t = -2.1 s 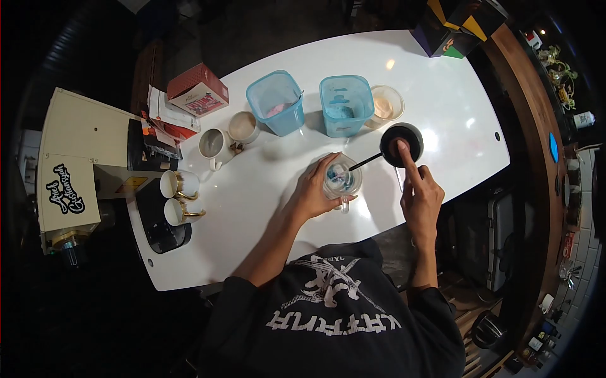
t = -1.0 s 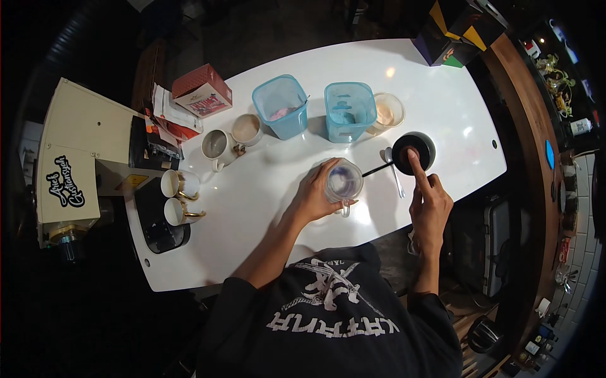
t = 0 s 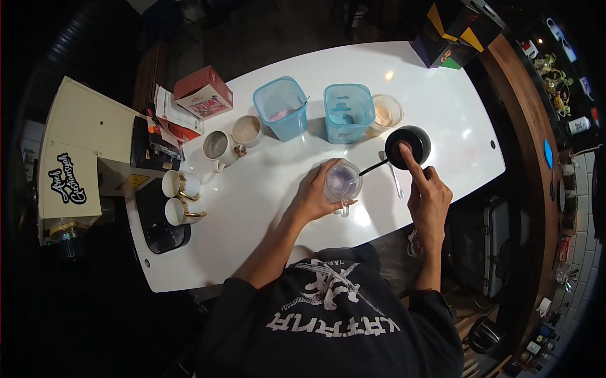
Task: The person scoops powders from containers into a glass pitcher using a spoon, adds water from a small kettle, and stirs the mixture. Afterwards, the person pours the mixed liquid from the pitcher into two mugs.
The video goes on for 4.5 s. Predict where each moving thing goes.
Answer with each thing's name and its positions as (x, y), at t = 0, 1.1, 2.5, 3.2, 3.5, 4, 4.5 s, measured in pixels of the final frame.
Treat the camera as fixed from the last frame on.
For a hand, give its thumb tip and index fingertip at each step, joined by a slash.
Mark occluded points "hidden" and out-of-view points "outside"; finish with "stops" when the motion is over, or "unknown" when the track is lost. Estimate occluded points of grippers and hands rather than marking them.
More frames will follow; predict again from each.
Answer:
small black gooseneck kettle: (407, 147) (399, 149) (399, 150) (403, 146) (397, 155) stops
right hand: (418, 176)/(404, 145) (411, 179)/(396, 148) (413, 179)/(396, 149) (414, 175)/(400, 144) (409, 182)/(394, 154) stops

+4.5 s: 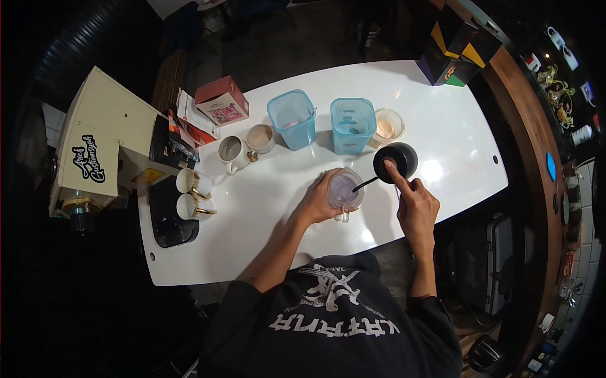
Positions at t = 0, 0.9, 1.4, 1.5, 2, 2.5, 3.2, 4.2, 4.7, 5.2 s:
left hand: (353, 210)/(342, 168) (353, 211)/(342, 169) (352, 211)/(342, 168) (352, 211)/(342, 168) (352, 212)/(342, 169) (352, 211)/(343, 169) (337, 214)/(327, 160) (343, 215)/(337, 171) stops

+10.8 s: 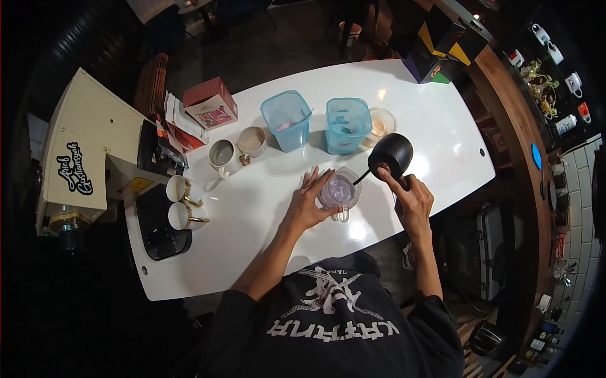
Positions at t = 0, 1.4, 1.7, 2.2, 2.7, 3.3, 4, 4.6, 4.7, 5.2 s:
small black gooseneck kettle: (390, 157) (428, 173) stops
blue plastic container of pink powder: (286, 120) (286, 120) (286, 120) (293, 143) (299, 159) (302, 161) stops
long metal spoon: (304, 117) (304, 117) (304, 117) (304, 143) (307, 155) (317, 153) (311, 156) stops
left hand: (341, 213)/(332, 171) (308, 189)/(295, 157) (295, 131)/(246, 88) (303, 160)/(270, 115) (313, 174)/(274, 133) (314, 176)/(282, 139) (316, 178)/(284, 141) stops
right hand: (401, 186)/(379, 168) (426, 185)/(449, 167) (379, 145)/(382, 131) (312, 151)/(315, 141) (308, 165)/(310, 156) (330, 163)/(328, 156) (319, 167)/(320, 161) (316, 166)/(316, 160) (317, 166)/(317, 160) (322, 158)/(321, 156)

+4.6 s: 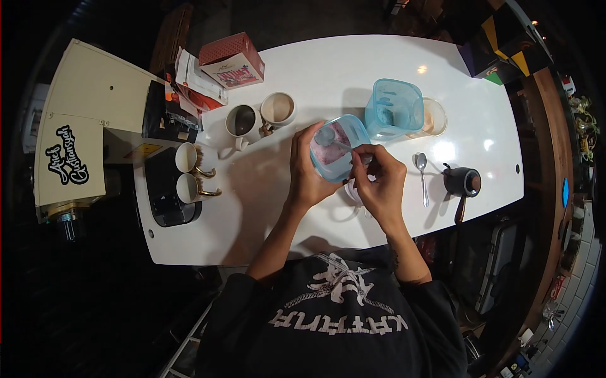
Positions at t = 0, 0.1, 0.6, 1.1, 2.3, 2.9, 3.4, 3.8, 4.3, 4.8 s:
blue plastic container of pink powder: (338, 147) (339, 147) (338, 148) (341, 147) hidden (341, 148) (342, 154) (341, 158) (335, 159) (341, 160)
long metal spoon: (347, 146) (347, 146) (350, 146) (369, 152) (432, 194) (440, 187) (401, 168) (358, 164) (347, 178) (355, 178)
right hand: (353, 159)/(353, 152) (354, 159)/(354, 152) (362, 151)/(361, 148) (390, 157)/(385, 153) (470, 207)/(462, 201) (481, 212)/(475, 204) (443, 184)/(436, 175) (389, 192)/(374, 174) (365, 185)/(366, 173) (366, 194)/(369, 191)

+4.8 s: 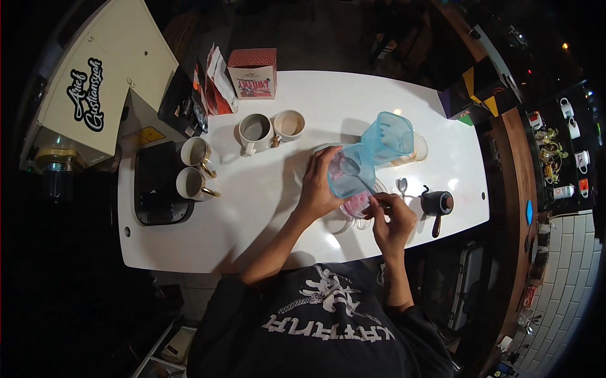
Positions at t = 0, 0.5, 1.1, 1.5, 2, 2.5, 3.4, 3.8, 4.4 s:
long metal spoon: (365, 183) (357, 181) (358, 177) (357, 175) (363, 175) (373, 180) (417, 215) (415, 216) (400, 189)
left hand: (355, 191)/(338, 146) (360, 193)/(344, 149) (359, 190)/(345, 148) (356, 190)/(344, 149) (356, 191)/(343, 147) (356, 188)/(339, 142) (354, 179)/(339, 137) (355, 181)/(340, 138) (356, 186)/(340, 143)
right hand: (372, 198)/(374, 197) (366, 190)/(364, 188) (364, 187)/(363, 185) (363, 185)/(362, 183) (368, 187)/(366, 183) (384, 200)/(384, 197) (441, 235)/(436, 231) (434, 235)/(429, 231) (422, 201)/(418, 194)

